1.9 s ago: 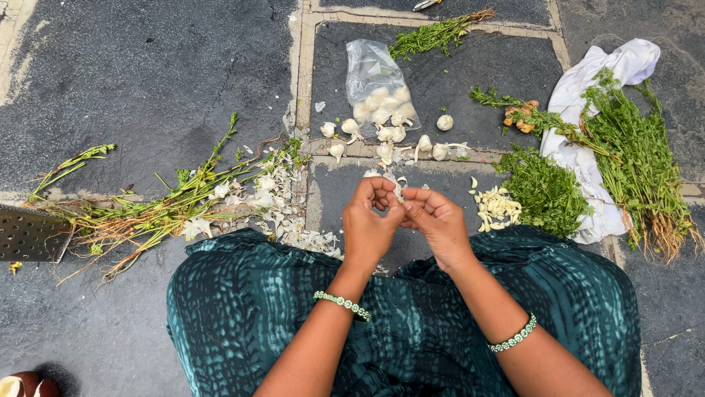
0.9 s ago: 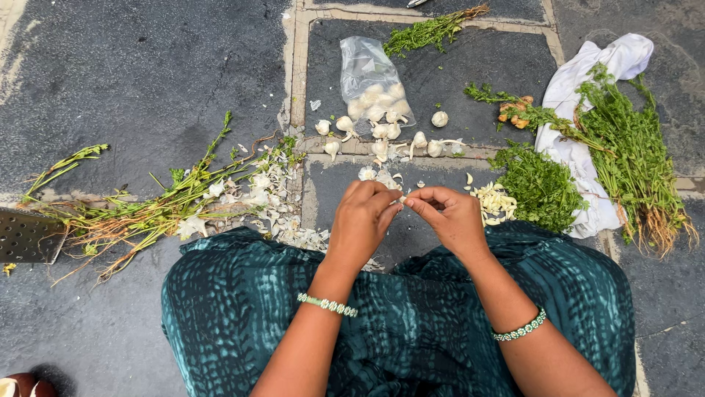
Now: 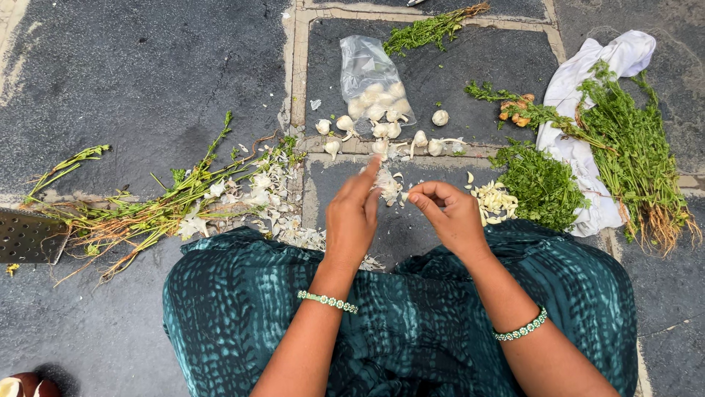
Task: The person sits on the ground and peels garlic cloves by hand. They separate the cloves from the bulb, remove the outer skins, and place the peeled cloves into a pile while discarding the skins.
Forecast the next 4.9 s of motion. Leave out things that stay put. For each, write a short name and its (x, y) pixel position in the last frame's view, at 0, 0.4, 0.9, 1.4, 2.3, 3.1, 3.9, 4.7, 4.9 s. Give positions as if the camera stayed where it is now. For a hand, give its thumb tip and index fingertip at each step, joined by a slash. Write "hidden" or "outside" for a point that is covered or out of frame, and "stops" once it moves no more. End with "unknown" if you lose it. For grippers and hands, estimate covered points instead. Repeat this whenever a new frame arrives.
small garlic clove: hidden hidden hidden hidden hidden hidden (361, 194) (390, 197) (396, 201)
left hand: (377, 191)/(379, 176) (397, 193)/(396, 185) (397, 197)/(398, 196) (399, 196)/(401, 198) (393, 195)/(393, 194) (376, 205)/(374, 201) (335, 181)/(320, 195) (387, 199)/(386, 198) (392, 201)/(390, 196)
right hand: (414, 197)/(412, 194) (418, 193)/(412, 191) (416, 196)/(406, 199) (415, 196)/(404, 198) (426, 188)/(414, 188) (455, 181)/(453, 178) (367, 204)/(367, 196) (395, 200)/(397, 191) (404, 203)/(399, 192)

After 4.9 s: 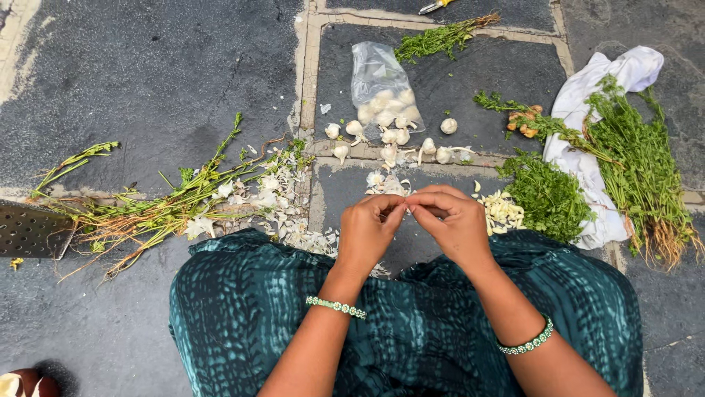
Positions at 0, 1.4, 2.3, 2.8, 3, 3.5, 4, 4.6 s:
right hand: (415, 208)/(411, 198) (419, 202)/(446, 182) (424, 199)/(443, 182) (420, 198)/(446, 187) (416, 202)/(444, 190) (420, 199)/(426, 187) (422, 197)/(447, 187) (421, 200)/(432, 183)

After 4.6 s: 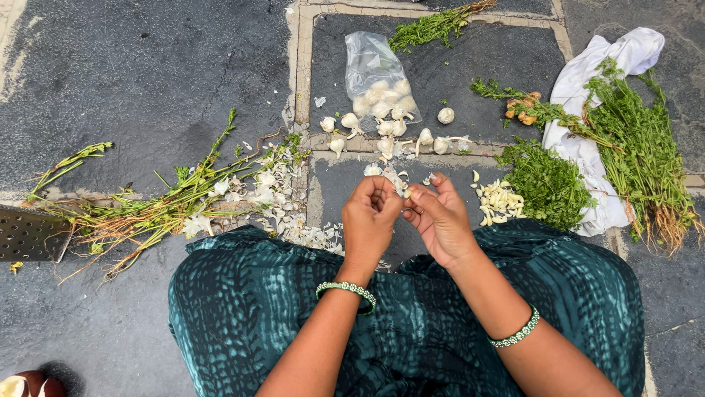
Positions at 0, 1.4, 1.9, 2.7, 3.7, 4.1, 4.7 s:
small garlic clove: (407, 193) (414, 191) (413, 189) (414, 192) (413, 194) (427, 188) (417, 191)
left hand: (394, 191)/(394, 192) (412, 192)/(414, 188) (408, 190)/(410, 183) (409, 194)/(408, 186) (409, 194)/(405, 195) (406, 190)/(398, 192) (408, 194)/(410, 186)
right hand: (418, 193)/(429, 176) (427, 188)/(447, 180) (429, 192)/(435, 180) (421, 198)/(421, 190) (422, 197)/(418, 189) (440, 189)/(433, 184) (435, 192)/(423, 186)

